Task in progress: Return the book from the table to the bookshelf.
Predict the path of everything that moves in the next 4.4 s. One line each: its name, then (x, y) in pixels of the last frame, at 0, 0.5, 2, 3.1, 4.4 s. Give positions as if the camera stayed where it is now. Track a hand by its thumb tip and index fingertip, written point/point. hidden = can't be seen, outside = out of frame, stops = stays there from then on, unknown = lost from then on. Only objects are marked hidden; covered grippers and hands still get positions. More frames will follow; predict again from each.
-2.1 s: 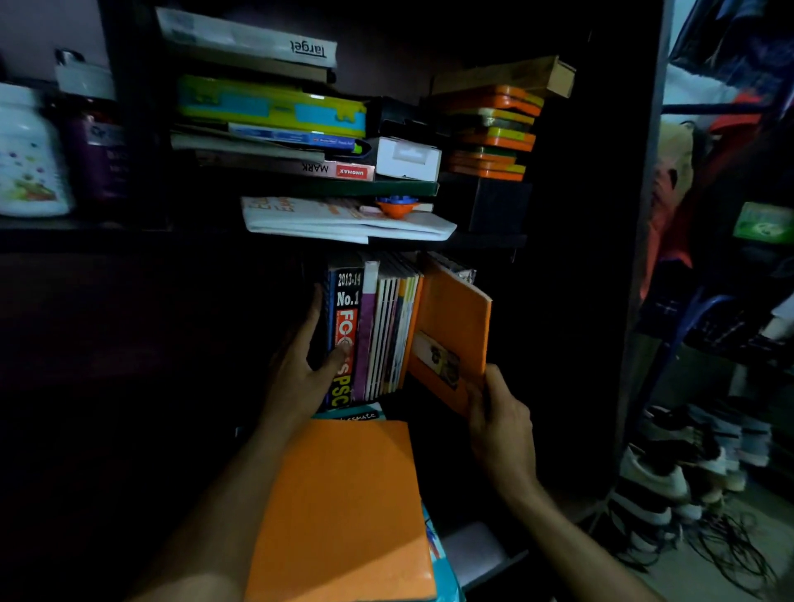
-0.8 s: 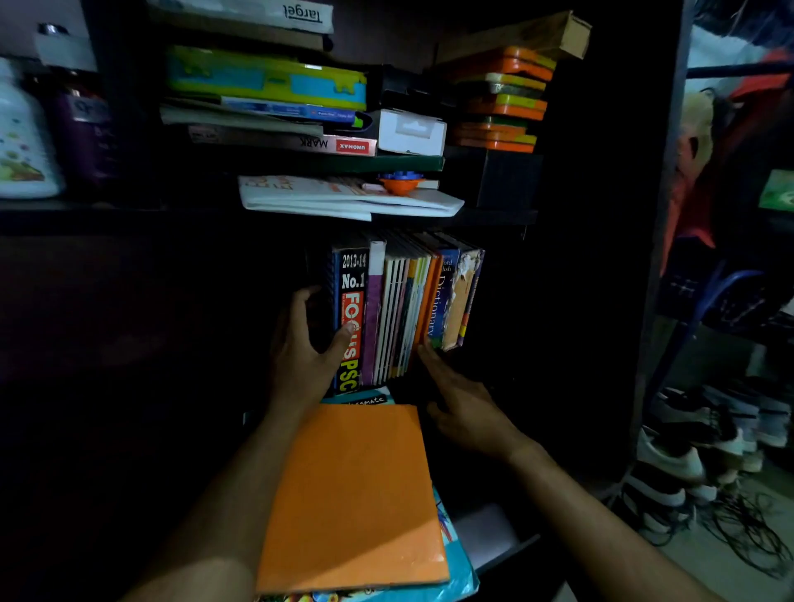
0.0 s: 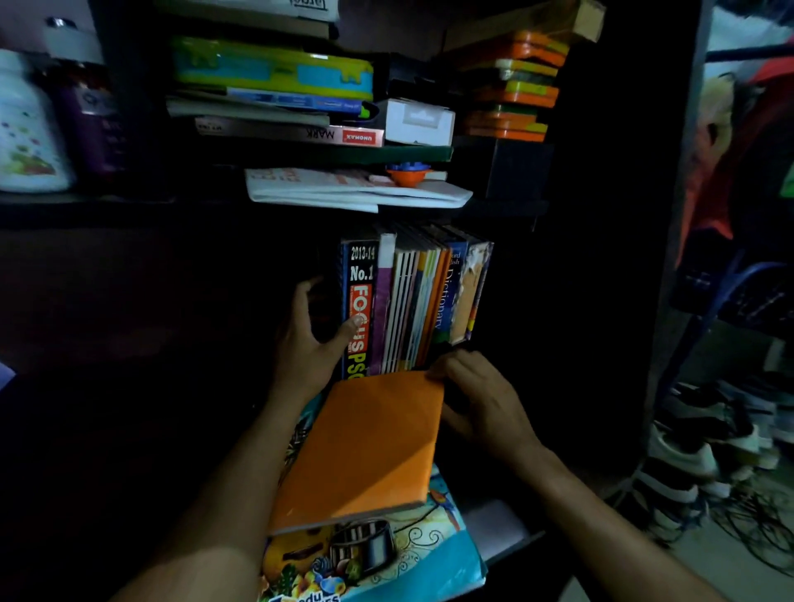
plain orange notebook: (366, 447) (572, 264) (461, 316) (440, 307) (440, 307)
teal notebook with guitar and beach cover: (378, 546) (378, 546) (378, 546) (354, 511) outside
left hand: (358, 319)/(315, 277) (361, 313)/(323, 275) (357, 314)/(314, 269) (344, 360)/(318, 302) outside
right hand: (428, 396)/(433, 375) (536, 337)/(536, 331) (466, 363)/(469, 340) (418, 418)/(406, 407) (107, 541)/(125, 494)

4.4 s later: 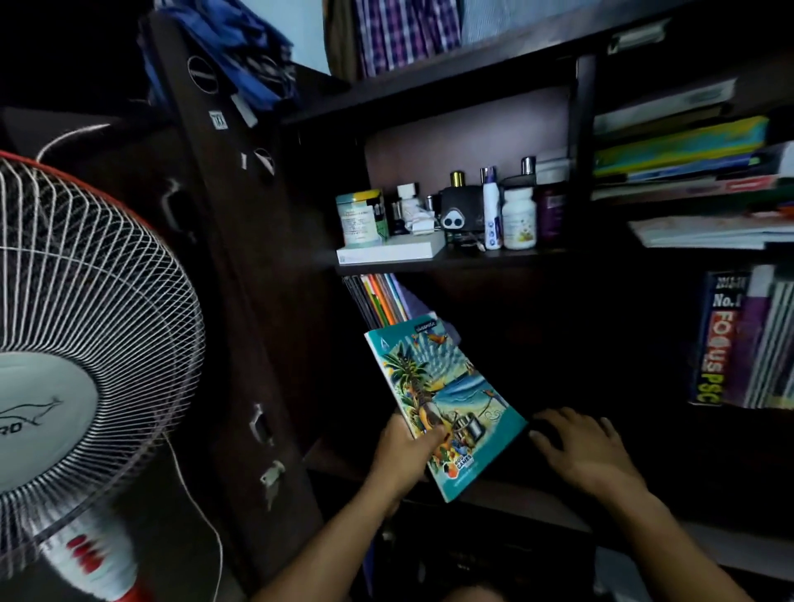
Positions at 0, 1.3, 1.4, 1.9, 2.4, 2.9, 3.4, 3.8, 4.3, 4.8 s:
teal notebook with guitar and beach cover: (442, 400) (386, 362) (390, 364) (409, 335) (402, 325) (406, 321) (407, 327) stops
lavender notebook: (424, 310) (452, 320) (461, 318) (448, 321) (435, 329) stops
left hand: (445, 429)/(433, 419) (406, 404)/(386, 391) (407, 407)/(390, 393) (425, 364)/(393, 344) (428, 358)/(411, 356) (421, 361)/(418, 336) (478, 429)/(487, 403) outside unknown
right hand: (532, 429)/(532, 413) (450, 380)/(460, 360) (454, 376)/(463, 359) (443, 384)/(453, 360) (434, 404)/(435, 367) (441, 397)/(445, 362) (482, 446)/(485, 410) outside unknown

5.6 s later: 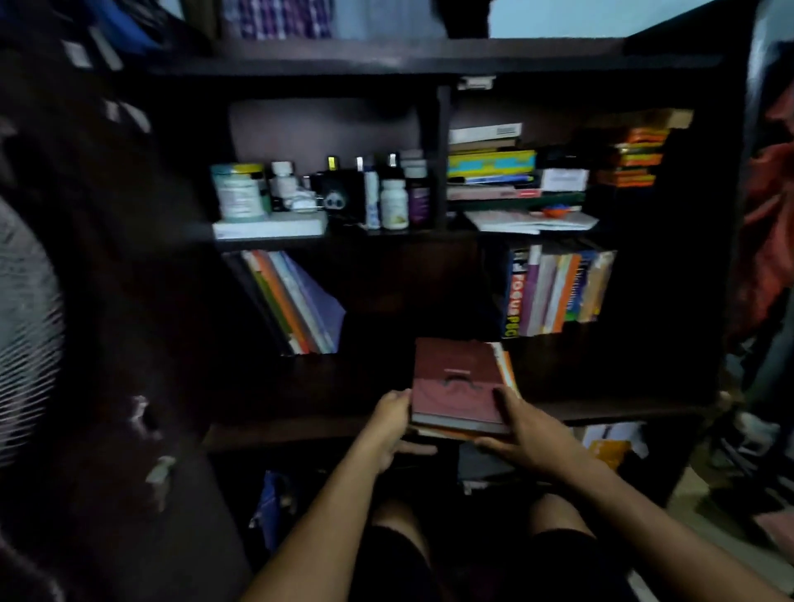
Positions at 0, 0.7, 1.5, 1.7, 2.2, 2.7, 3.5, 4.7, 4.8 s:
maroon Business diary: (459, 382) (416, 365) (414, 381) (416, 376) (425, 349) stops
orange notebook with cartoon sticker: (509, 369) (360, 375) (320, 398) (264, 359) (259, 346) (245, 334) (250, 332) (262, 329) (262, 328)
white notebook with rainbow cover: (499, 362) (369, 361) (381, 355) stops
lavender notebook: (318, 305) (318, 305) (318, 305) (318, 305) (318, 305) (318, 305) (318, 305) (334, 300) (334, 299)
bunch of thin multicoloured notebooks: (275, 303) (275, 303) (275, 303) (275, 303) (275, 303) (275, 303) (275, 303) (309, 293) (309, 293)
left hand: (418, 388)/(429, 403) (357, 373)/(348, 360) (296, 423)/(282, 393) (246, 406)/(222, 372) (266, 372)/(226, 357) (262, 373)/(255, 378) (271, 369)/(265, 366) (279, 361)/(271, 350) (278, 360)/(273, 351)
right hand: (473, 440)/(491, 384) (437, 409)/(437, 369) (422, 421)/(436, 372) (418, 414)/(438, 368) (422, 391)/(438, 343) (299, 370)/(296, 332) (301, 360)/(301, 322) (310, 342)/(312, 319) (309, 341)/(313, 319)

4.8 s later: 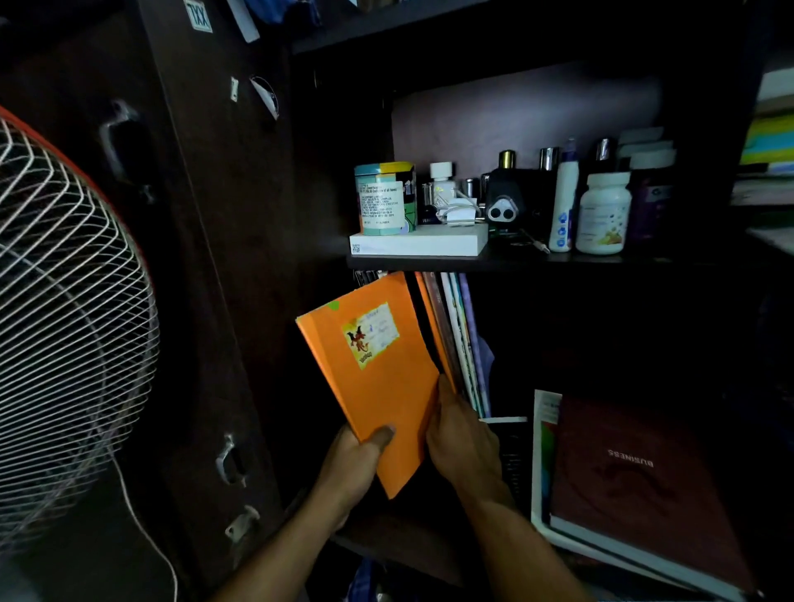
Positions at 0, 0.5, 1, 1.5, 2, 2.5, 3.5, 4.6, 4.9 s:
maroon Business diary: (636, 482) (636, 482) (636, 482) (636, 482) (636, 482) (636, 482) (706, 485) (702, 498) (702, 498)
orange notebook with cartoon sticker: (376, 374) (399, 355) (398, 341) (410, 334) stops
white notebook with rainbow cover: (545, 459) (545, 459) (545, 459) (545, 459) (545, 459) (545, 459) (580, 421) (546, 430) (553, 433)
black book with white border: (511, 465) (511, 465) (511, 465) (511, 465) (511, 465) (577, 531) (525, 455) (451, 427) (471, 430)
bunch of thin multicoloured notebooks: (444, 333) (443, 333) (429, 335) (412, 335) stops
left hand: (391, 419)/(386, 405) (419, 404)/(415, 386) (406, 387)/(396, 373) (419, 398)/(429, 369) (420, 397)/(425, 374) (475, 435)/(466, 421) (570, 485)/(501, 399) (501, 500)/(448, 439) (503, 488)/(467, 449)
right hand: (435, 399)/(445, 368) (432, 400)/(443, 369) (435, 411)/(434, 382) (429, 415)/(427, 408) (434, 426)/(430, 419) (507, 471)/(533, 443) (593, 489)/(596, 491) (582, 474)/(644, 405) (571, 486)/(624, 403)

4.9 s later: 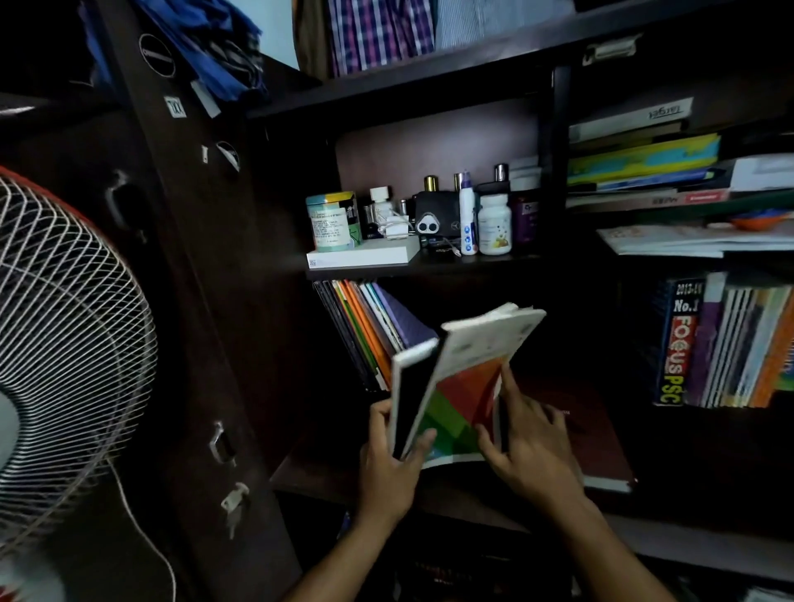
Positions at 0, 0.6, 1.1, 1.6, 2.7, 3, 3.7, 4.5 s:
white notebook with rainbow cover: (465, 387) (408, 403) (324, 394) (313, 365) (337, 347) (346, 353) (346, 327) (357, 321)
black book with white border: (413, 397) (353, 376) (423, 410) (451, 443) (469, 427) stops
lavender notebook: (403, 318) (403, 318) (403, 318) (403, 318) (410, 316) (419, 329) (427, 332) (426, 322)
bunch of thin multicoloured notebooks: (360, 329) (360, 329) (360, 329) (360, 329) (368, 305) (378, 314) (386, 322) (390, 325)
left hand: (431, 431)/(403, 405) (378, 424)/(352, 395) (298, 430)/(277, 416) (302, 400)/(280, 373) (340, 375)/(318, 352) (341, 387)/(331, 369) (369, 349)/(358, 337) (363, 317)/(352, 312)
right hand: (480, 424)/(512, 360) (470, 444)/(472, 417) (475, 453)/(470, 432) (465, 442)/(466, 405) (359, 356)/(346, 330) (370, 382)/(357, 346) (367, 399)/(363, 370) (423, 341)/(431, 331)

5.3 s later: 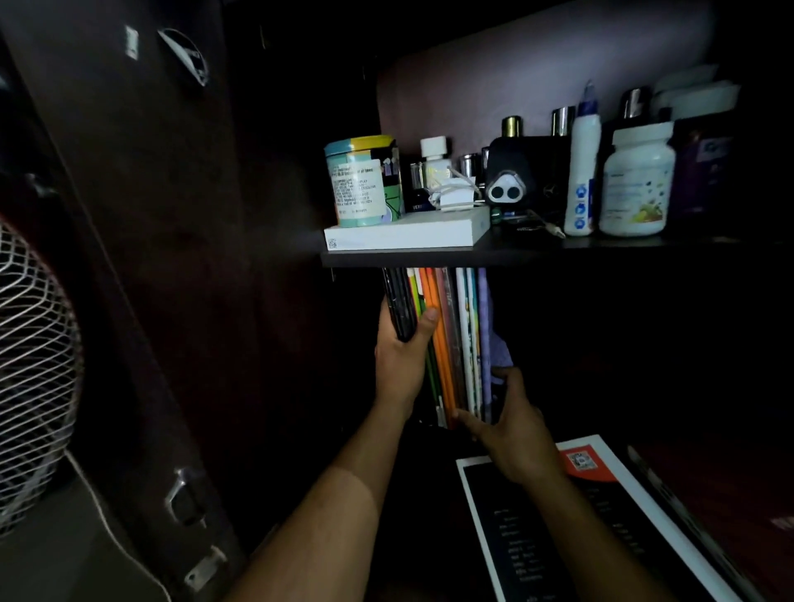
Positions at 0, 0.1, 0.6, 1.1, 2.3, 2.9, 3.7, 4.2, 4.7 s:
black book with white border: (577, 528) (577, 528) (577, 528) outside (471, 424) (465, 426) (438, 409) (437, 398) (454, 413)
lavender notebook: (493, 344) (493, 343) (496, 341) (501, 349) (501, 349) (501, 349) (501, 349) (501, 349) (513, 337)
bunch of thin multicoloured notebooks: (445, 345) (444, 347) (470, 371) (560, 313) stops
left hand: (440, 303)/(399, 290) (439, 302)/(392, 290) (467, 433)/(414, 394) (537, 514)/(482, 434) (460, 462)/(447, 436) (468, 490)/(474, 515) (424, 462)/(413, 456) (424, 472)/(409, 456) (451, 486)/(448, 479)
right hand: (455, 411)/(489, 369) (454, 407)/(488, 369) (456, 412)/(495, 388) (527, 455)/(543, 427) (531, 458)/(514, 419) (513, 462)/(497, 398) (507, 468)/(496, 397) (508, 461)/(493, 397) (519, 451)/(531, 405)

